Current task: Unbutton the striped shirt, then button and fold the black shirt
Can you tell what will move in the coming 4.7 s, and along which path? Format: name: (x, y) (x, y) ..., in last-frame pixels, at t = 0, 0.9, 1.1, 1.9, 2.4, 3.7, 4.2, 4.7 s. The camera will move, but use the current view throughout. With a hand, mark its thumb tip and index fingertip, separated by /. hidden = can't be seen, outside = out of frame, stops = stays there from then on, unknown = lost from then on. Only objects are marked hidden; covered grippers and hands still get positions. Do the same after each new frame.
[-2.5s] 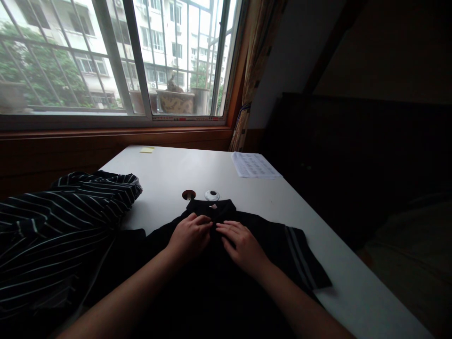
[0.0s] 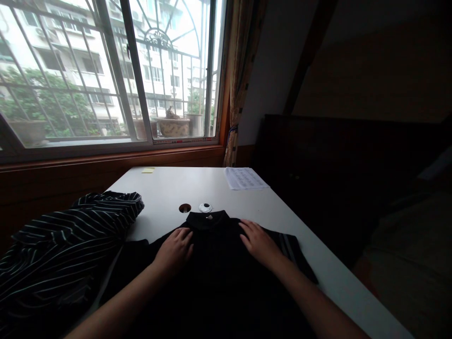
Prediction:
black polo shirt: (213, 284) (212, 261) (213, 264) (213, 264) (213, 264) (215, 266) (215, 259) (216, 257)
left hand: (193, 246)/(195, 235) (200, 221)/(199, 211) (200, 221)/(199, 211) (180, 251)/(185, 233) (204, 268)/(208, 247) (252, 249)/(250, 232) (257, 230)/(257, 220) (248, 227)/(251, 218)
right hand: (243, 236)/(239, 225) (226, 216)/(227, 207) (231, 219)/(230, 208) (246, 233)/(246, 221) (248, 248)/(246, 231) (279, 224)/(280, 226) (278, 226)/(276, 223) (265, 245)/(259, 242)

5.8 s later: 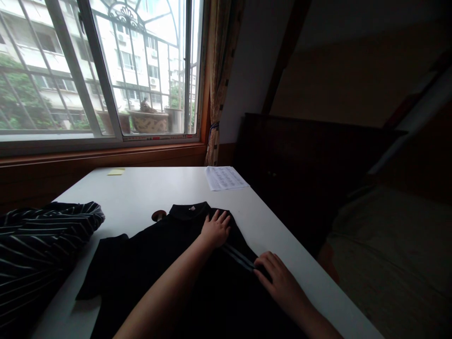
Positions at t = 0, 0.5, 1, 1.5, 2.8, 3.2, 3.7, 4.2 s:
black polo shirt: (189, 273) (189, 273) (190, 274) (191, 279) (184, 281) (180, 285) (178, 286) (186, 280)
left hand: (230, 229)/(232, 217) (241, 236)/(238, 221) (238, 228)/(236, 215) (200, 260)/(209, 243) (100, 249)/(96, 230) (96, 258)/(90, 236) (133, 320)/(154, 302) (123, 284)/(128, 283)
right hand: (257, 270)/(255, 269) (258, 270)/(255, 269) (260, 268)/(256, 268) (259, 266)/(256, 267) (211, 240)/(213, 228) (211, 240)/(208, 230) (158, 251)/(166, 233) (171, 249)/(172, 234)

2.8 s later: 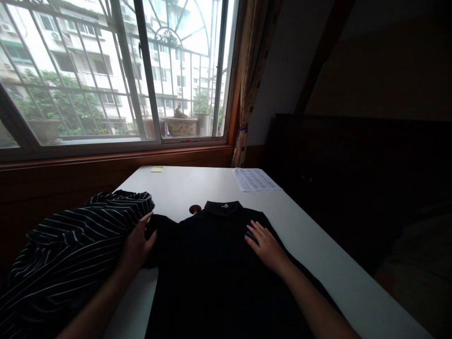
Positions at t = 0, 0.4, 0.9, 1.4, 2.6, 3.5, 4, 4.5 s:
left hand: (156, 230)/(152, 214) (160, 234)/(155, 217) (191, 290)/(208, 278) (176, 261)/(180, 261) (178, 262)/(179, 259) (175, 265)/(173, 261) (173, 267)/(168, 265) (169, 263)/(169, 263)
right hand: (247, 238)/(247, 227) (248, 237)/(244, 227) (202, 238)/(206, 225) (212, 239)/(211, 226) (208, 218)/(209, 208) (196, 215)/(195, 202) (191, 233)/(189, 229) (187, 235)/(187, 220)

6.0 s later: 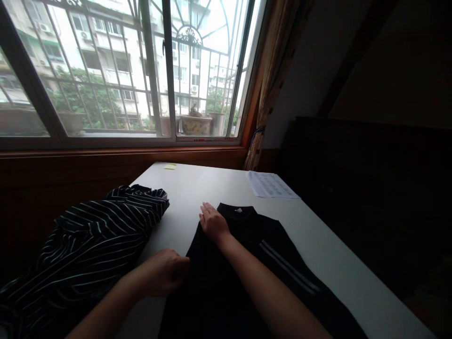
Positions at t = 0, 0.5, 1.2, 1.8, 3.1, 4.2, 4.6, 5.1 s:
black polo shirt: (242, 276) (242, 278) (241, 277) (242, 277) (244, 287) (255, 279) stops
left hand: (179, 279)/(179, 279) (181, 278)/(181, 279) (180, 279)/(181, 281) (181, 279)/(182, 281) (182, 269)/(192, 247) (176, 305)/(188, 286) (198, 238)/(196, 236) (212, 212)/(210, 206)
right hand: (201, 216)/(200, 207) (201, 243)/(204, 226) (222, 223)/(223, 209) (226, 245)/(224, 229) (327, 288)/(318, 268) (309, 261)/(300, 248) (332, 286)/(332, 286) outside

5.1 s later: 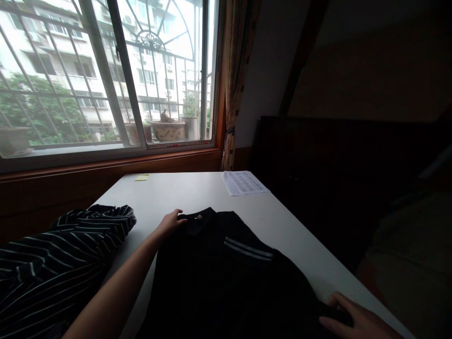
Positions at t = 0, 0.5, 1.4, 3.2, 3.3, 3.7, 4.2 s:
black polo shirt: (227, 281) (220, 276) (223, 269) (230, 280) (227, 277) (216, 263) (215, 258)
left hand: (185, 220)/(184, 214) (166, 212)/(165, 210) (151, 259)/(155, 262) (173, 221)/(174, 220) (170, 220)/(171, 219) (158, 213)/(160, 213) (174, 217)/(177, 212)
right hand: (323, 314)/(331, 317) (310, 276)/(310, 283) (294, 288)/(284, 278) unknown

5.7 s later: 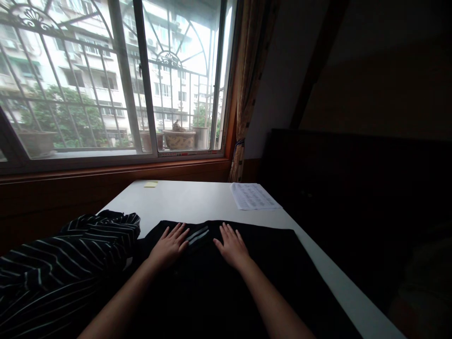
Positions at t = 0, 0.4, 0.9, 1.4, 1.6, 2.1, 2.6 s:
right hand: (215, 239)/(221, 227) (254, 241)/(255, 233) (256, 244)/(257, 233) (297, 276)/(296, 258) (302, 273)/(301, 258) (240, 276)/(244, 256) (317, 296)/(315, 274)

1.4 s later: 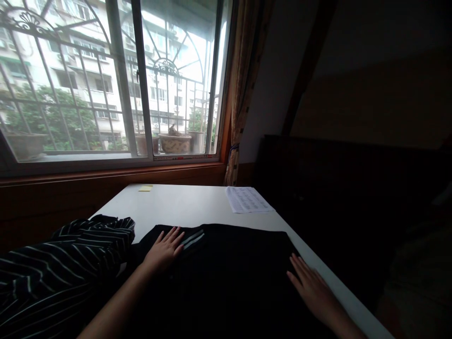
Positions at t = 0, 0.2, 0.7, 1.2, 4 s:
right hand: (289, 277)/(288, 259) (293, 274)/(293, 259) (234, 278)/(238, 258) (307, 296)/(305, 274) outside/(232, 323)

